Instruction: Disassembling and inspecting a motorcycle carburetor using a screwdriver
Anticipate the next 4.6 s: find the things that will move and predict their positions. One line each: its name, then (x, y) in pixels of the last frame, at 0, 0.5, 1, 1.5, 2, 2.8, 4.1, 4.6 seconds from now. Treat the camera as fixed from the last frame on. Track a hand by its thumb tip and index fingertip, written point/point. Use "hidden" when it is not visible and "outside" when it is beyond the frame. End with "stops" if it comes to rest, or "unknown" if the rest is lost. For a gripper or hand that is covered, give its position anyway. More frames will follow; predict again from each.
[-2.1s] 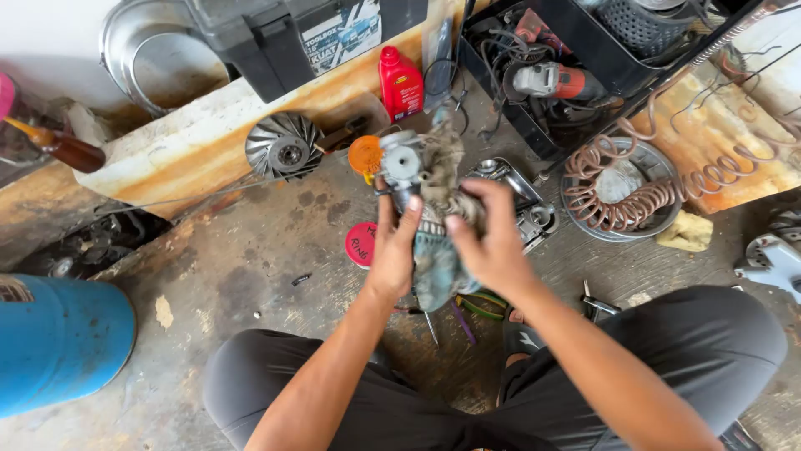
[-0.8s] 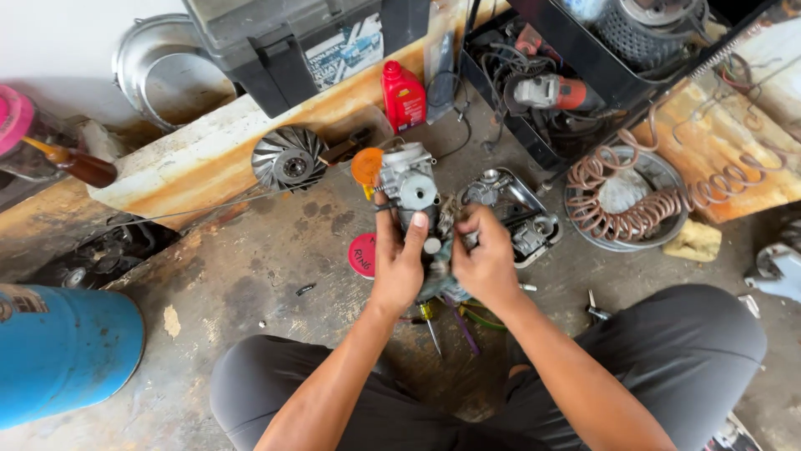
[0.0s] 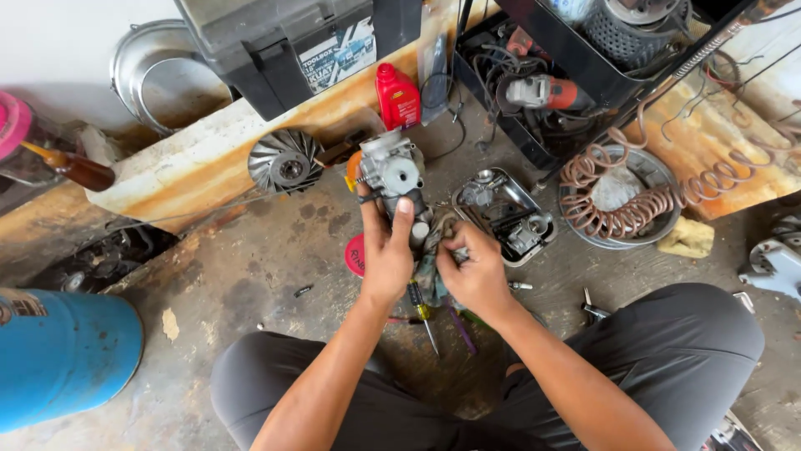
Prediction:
dirty blue-grey cloth rag: (437, 256) (474, 257) (455, 254) (452, 261) (461, 248) (444, 260) stops
left hand: (407, 200)/(358, 177) (392, 194)/(368, 169) (396, 193)/(357, 168) (394, 194)/(351, 172) (438, 223)/(361, 192) (408, 225)/(337, 194) (395, 220)/(334, 193) (391, 212)/(333, 189)
right hand: (440, 244)/(449, 252) (480, 230)/(474, 222) (457, 245)/(469, 243) (460, 243)/(467, 239) (458, 230)/(455, 217) (439, 241)/(441, 225) (442, 236)/(463, 246) (432, 228)/(457, 236)

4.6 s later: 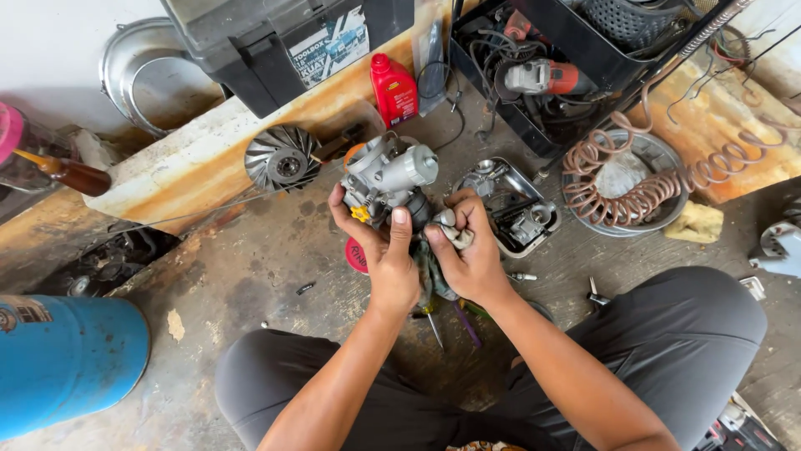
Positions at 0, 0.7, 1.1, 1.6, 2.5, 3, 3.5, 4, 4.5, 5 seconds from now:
silver carburetor with intake manifold: (396, 188) (387, 187) (393, 191) (371, 173) (373, 181) (376, 182) (379, 188) (380, 192) (370, 193) (366, 191)
dirty blue-grey cloth rag: (439, 257) (439, 255) (438, 260) (472, 239) (424, 270) (449, 289) (458, 275) (431, 276) (432, 306) (443, 284)
left hand: (389, 210)/(331, 189) (375, 204)/(320, 181) (383, 215)/(334, 194) (370, 199)/(309, 180) (400, 195)/(341, 186) (392, 186)/(344, 181) (382, 193)/(364, 198) (397, 204)/(361, 203) (382, 207)/(356, 193) (373, 204)/(352, 201)
right hand: (430, 225)/(456, 233) (418, 253)/(443, 221) (417, 244)/(449, 241) (478, 226)/(493, 195) (409, 276)/(409, 266) (472, 257)/(469, 248) (466, 254)/(479, 243) (429, 265)/(413, 251) (435, 273)/(411, 263) (449, 251)/(432, 240)

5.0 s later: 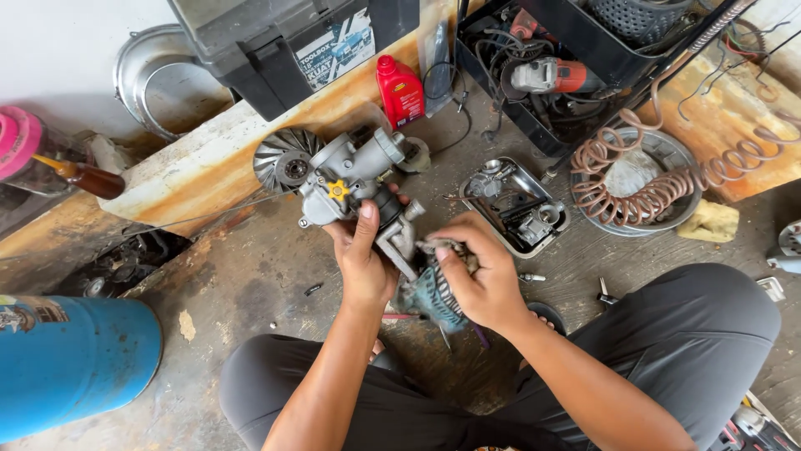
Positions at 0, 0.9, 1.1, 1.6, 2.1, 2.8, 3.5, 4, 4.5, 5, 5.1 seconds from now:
silver carburetor with intake manifold: (360, 190) (359, 198) (362, 198) (383, 202) (379, 202) (380, 207) (374, 208) (376, 209) (369, 210) (379, 210) (388, 212)
dirty blue-grey cloth rag: (438, 283) (434, 275) (432, 283) (428, 289) (429, 288) (455, 276) (431, 312) (433, 290) (460, 274) (450, 295) (453, 290)
left hand: (367, 204)/(347, 201) (367, 215)/(341, 207) (374, 216)/(345, 206) (417, 225)/(373, 202) (404, 225)/(373, 202) (384, 234)/(389, 200) (402, 238)/(381, 204) (397, 235)/(391, 200) (375, 235)/(381, 200) (391, 230)/(382, 203) (403, 244)/(390, 212)
right hand: (444, 249)/(426, 239) (422, 262)/(431, 223) (418, 264)/(415, 228) (428, 253)/(435, 245) (423, 260)/(431, 240) (461, 246)/(468, 240) (423, 256)/(424, 248) (420, 263)/(425, 244) (481, 246)/(472, 239) (440, 250)/(428, 225) (439, 256)/(434, 226)

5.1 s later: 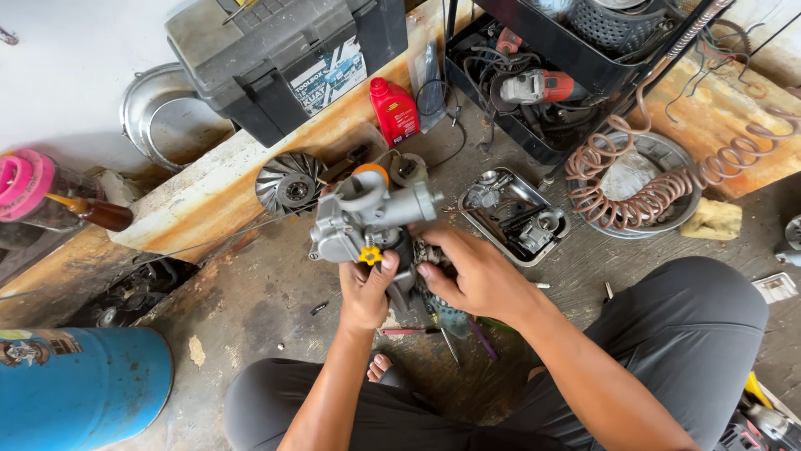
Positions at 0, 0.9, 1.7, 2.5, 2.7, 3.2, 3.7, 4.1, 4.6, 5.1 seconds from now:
silver carburetor with intake manifold: (374, 227) (394, 226) (361, 220) (378, 219) (374, 215) (377, 208) (375, 217) (376, 227) (383, 219) (366, 221)
dirty blue-grey cloth rag: (438, 298) (439, 282) (432, 302) (425, 313) (417, 277) (430, 296) (426, 298) (448, 271) (431, 304) (451, 272)
left hand: (390, 257)/(377, 226) (413, 251)/(402, 223) (371, 240)/(368, 212) (407, 247)/(335, 215) (401, 244)/(387, 213) (412, 237)/(352, 203) (401, 244)/(384, 209) (396, 262)/(346, 219) (404, 250)/(346, 213) (372, 250)/(372, 213)
right hand: (423, 266)/(417, 237) (470, 239)/(451, 239) (431, 262)/(422, 248) (428, 247)/(419, 245) (421, 252)/(414, 246) (424, 238)/(410, 242) (428, 253)/(417, 253) (478, 223)/(470, 217) (430, 256)/(421, 255) (491, 211)/(482, 208)

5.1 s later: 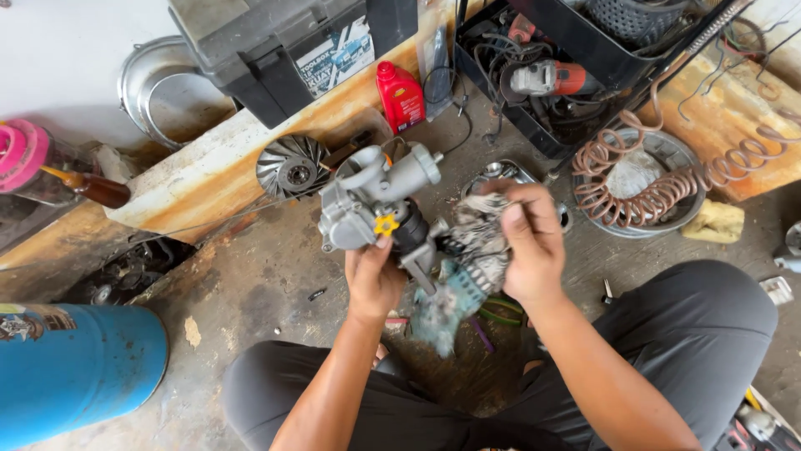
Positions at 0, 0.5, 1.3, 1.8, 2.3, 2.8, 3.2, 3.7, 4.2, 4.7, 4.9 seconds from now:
dirty blue-grey cloth rag: (463, 267) (456, 276) (461, 267) (434, 253) (438, 257) (435, 282) (433, 283) (422, 311) (421, 315) (425, 298) (436, 297)
left hand: (385, 241)/(386, 203) (366, 250)/(397, 205) (354, 245)/(380, 206) (362, 244)/(392, 211) (360, 238)/(385, 210) (373, 244)/(395, 207) (379, 235)/(393, 208) (380, 238)/(376, 211) (386, 233)/(366, 204) (398, 228)/(368, 209) (401, 230)/(370, 209)
right hand: (508, 207)/(498, 204) (457, 267)/(451, 257) (477, 260)/(465, 257) (444, 259)/(429, 258) (433, 270)/(424, 263) (408, 269)/(403, 262) (420, 272)/(406, 271) (411, 270)/(403, 262) (417, 261)/(413, 262) stops

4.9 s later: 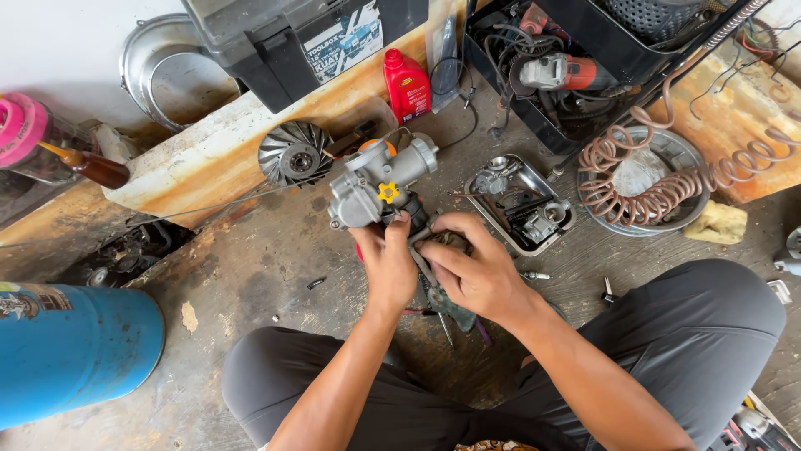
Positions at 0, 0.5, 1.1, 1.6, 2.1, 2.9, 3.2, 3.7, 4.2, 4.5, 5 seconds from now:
silver carburetor with intake manifold: (382, 190) (383, 192) (378, 199) (367, 200) (374, 203) (376, 206) (388, 209) (387, 202) (370, 204) (364, 210) (361, 210)
dirty blue-grey cloth rag: (448, 288) (434, 283) (439, 276) (454, 315) (444, 292) (446, 278) (467, 277) (453, 276) (423, 313) (432, 280) (430, 284)
left hand: (412, 218)/(381, 195) (404, 217)/(382, 197) (387, 229)/(392, 195) (381, 222)/(385, 195) (395, 224)/(383, 201) (397, 232)/(385, 212) (379, 238)/(406, 191) (374, 232)/(404, 195) (377, 241)/(389, 201) (384, 241)/(392, 233) (388, 241)/(378, 238)
right hand: (432, 250)/(420, 253) (427, 253)/(415, 253) (425, 259)/(419, 260) (421, 254)/(417, 258) (424, 255)/(428, 254) (436, 245)/(446, 250) (483, 230)/(489, 237) (428, 269)/(421, 259) (424, 269)/(407, 260) (427, 262)/(408, 256) (420, 263)/(408, 258)

